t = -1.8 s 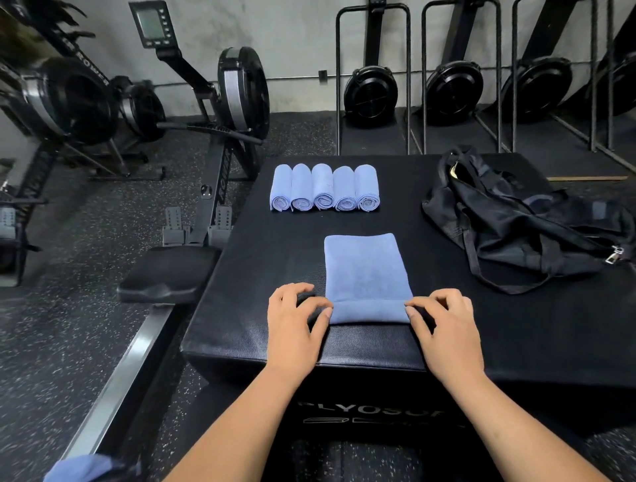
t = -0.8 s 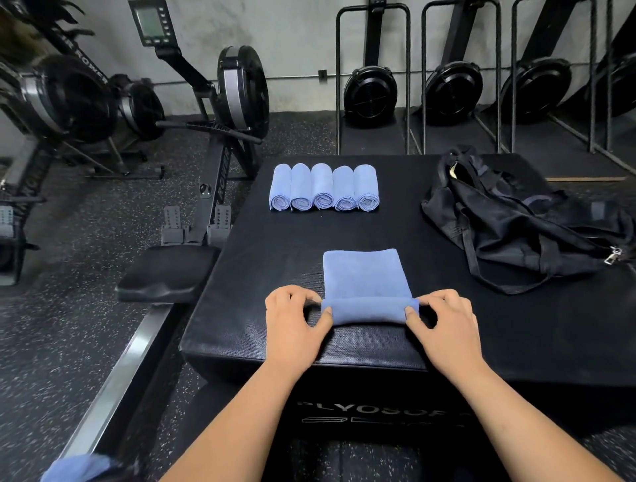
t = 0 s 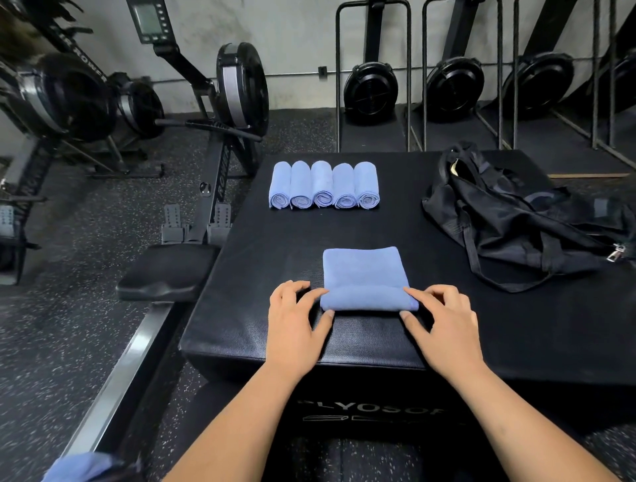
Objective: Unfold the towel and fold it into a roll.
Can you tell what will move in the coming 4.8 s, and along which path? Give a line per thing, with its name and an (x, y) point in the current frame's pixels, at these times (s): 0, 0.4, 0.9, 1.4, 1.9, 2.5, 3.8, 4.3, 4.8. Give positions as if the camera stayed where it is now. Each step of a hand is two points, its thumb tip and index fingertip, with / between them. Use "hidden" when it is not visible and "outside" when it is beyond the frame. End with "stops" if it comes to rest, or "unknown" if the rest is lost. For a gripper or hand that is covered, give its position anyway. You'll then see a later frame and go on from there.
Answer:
light blue towel: (367, 283) (369, 297) (368, 296) (370, 296) (372, 300) (366, 299) (391, 240) (398, 209) (391, 185)
left hand: (330, 310)/(325, 292) (326, 307)/(325, 308) (325, 304)/(329, 293) (330, 309)/(326, 295) (330, 288)/(324, 284) (353, 298)/(345, 274) (382, 265)/(378, 239) (373, 237)/(361, 215) (375, 235)/(355, 212)
right hand: (405, 316)/(408, 291) (409, 310)/(417, 318) (413, 306)/(410, 298) (406, 314)/(409, 300) (407, 296)/(401, 280) (397, 303)/(396, 310) (392, 273)/(399, 251) (402, 232)/(410, 211) (399, 208)/(401, 189)

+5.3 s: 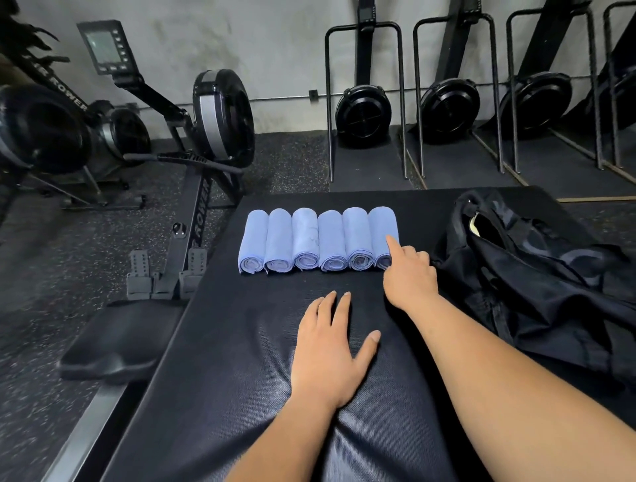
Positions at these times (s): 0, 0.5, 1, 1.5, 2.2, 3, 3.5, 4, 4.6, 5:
left hand: (375, 329)/(346, 291) (359, 324)/(330, 285) (226, 401)/(187, 345) outside outside outside outside outside outside outside
right hand: (394, 271)/(392, 238) (379, 291)/(372, 254) (252, 373)/(259, 313) outside outside outside outside outside outside outside

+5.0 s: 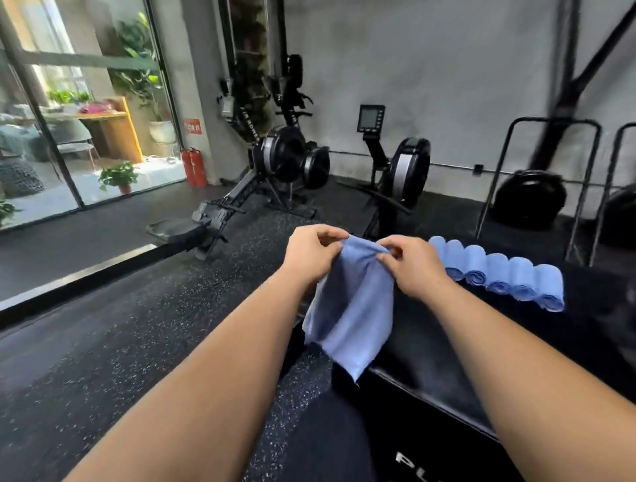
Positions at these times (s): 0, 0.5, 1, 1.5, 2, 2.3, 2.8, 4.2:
light blue towel with Yoga Fitness print: (352, 306) (476, 337) (474, 350) (502, 371) (506, 377) (513, 374) (513, 372) (510, 365)
left hand: (339, 249)/(347, 240) (436, 331)/(453, 335) (449, 349)/(447, 349) (468, 363)/(469, 349) (490, 360)/(481, 344) (486, 336)/(468, 335) (467, 308)/(476, 295) (465, 319)/(466, 314)
right hand: (384, 257)/(373, 252) (493, 355)/(483, 355) (480, 359)/(482, 360) (528, 391)/(528, 380) (519, 369)/(528, 361) (540, 350)/(556, 366) (528, 349)/(548, 337) (530, 350)/(544, 334)

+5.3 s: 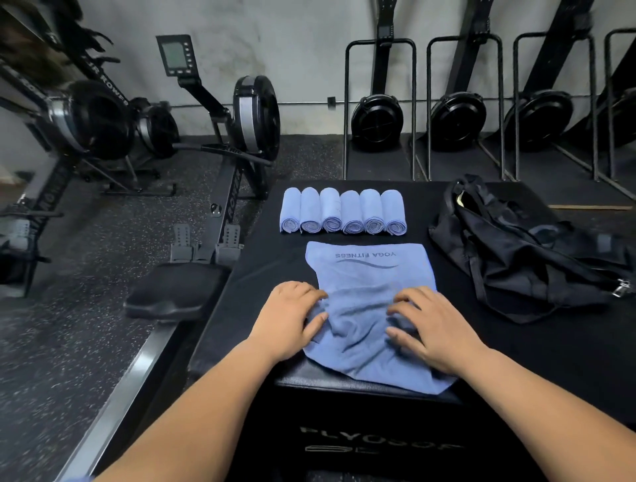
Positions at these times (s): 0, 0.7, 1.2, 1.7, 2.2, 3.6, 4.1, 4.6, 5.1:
light blue towel with Yoga Fitness print: (371, 314) (376, 304) (365, 300) (358, 318) (359, 320) (360, 298) (367, 302) stops
left hand: (326, 314)/(324, 298) (316, 285)/(311, 271) (310, 291)/(307, 272) (335, 352)/(332, 345) (329, 364)/(325, 356) (304, 318)/(302, 309) (294, 299)/(295, 301) (293, 291)/(295, 293) (294, 265)/(295, 268)
right hand: (386, 327)/(392, 314) (418, 298)/(412, 287) (409, 301)/(409, 307) (386, 357)/(383, 344) (408, 356)/(408, 339) (417, 316)/(416, 312) (442, 305)/(430, 303) (435, 289)/(427, 289) (425, 262)/(422, 264)

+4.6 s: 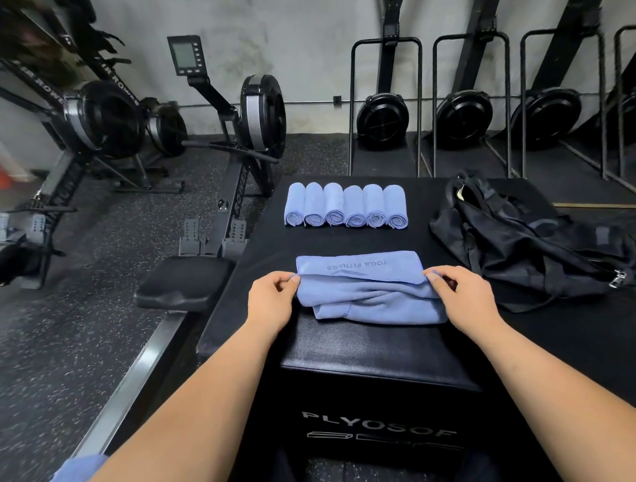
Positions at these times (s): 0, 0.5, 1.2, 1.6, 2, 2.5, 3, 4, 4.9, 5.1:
light blue towel with Yoga Fitness print: (368, 288) (367, 275) (365, 268) (365, 267) (369, 266) (378, 239) (385, 229) (397, 274) (377, 327) (377, 308)
left hand: (296, 278)/(298, 280) (297, 255)/(299, 257) (301, 259)/(302, 260) (299, 256)/(300, 251) (295, 252)/(298, 250) (284, 201)/(286, 203) (267, 138)/(267, 140) (249, 146)/(245, 146) (288, 239)/(295, 238) (320, 252)/(310, 228)
right hand: (432, 277)/(425, 277) (424, 253)/(421, 254) (410, 255)/(412, 252) (413, 250)/(415, 247) (419, 241)/(419, 235) (465, 181)/(466, 179) (513, 115)/(508, 120) (540, 137)/(536, 147) (452, 236)/(449, 237) (416, 248)/(430, 231)

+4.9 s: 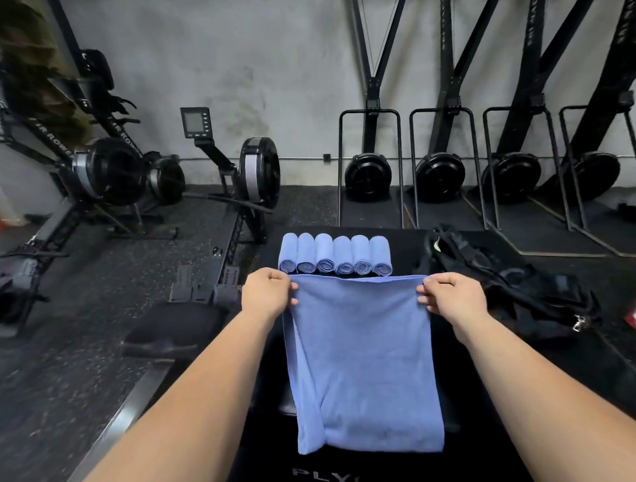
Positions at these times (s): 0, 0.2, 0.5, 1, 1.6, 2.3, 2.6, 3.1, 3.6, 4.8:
light blue towel with Yoga Fitness print: (363, 362) (363, 347) (352, 339) (352, 339) (359, 340) stops
left hand: (283, 286)/(289, 284) (312, 297)/(303, 276) (317, 337)/(310, 316) (323, 332)/(318, 311) (333, 389)/(314, 380) (290, 369)/(295, 359) (306, 387)/(298, 378) (277, 381)/(270, 389) (319, 383)/(303, 346) (319, 398)/(321, 379)
right hand: (427, 284)/(424, 284) (397, 294)/(409, 279) (373, 346)/(383, 323) (367, 337)/(377, 315) (350, 368)/(356, 343) (351, 368)/(354, 344) (351, 368)/(355, 343) (350, 368)/(354, 342) (371, 378)/(373, 345) (404, 412)/(414, 400)

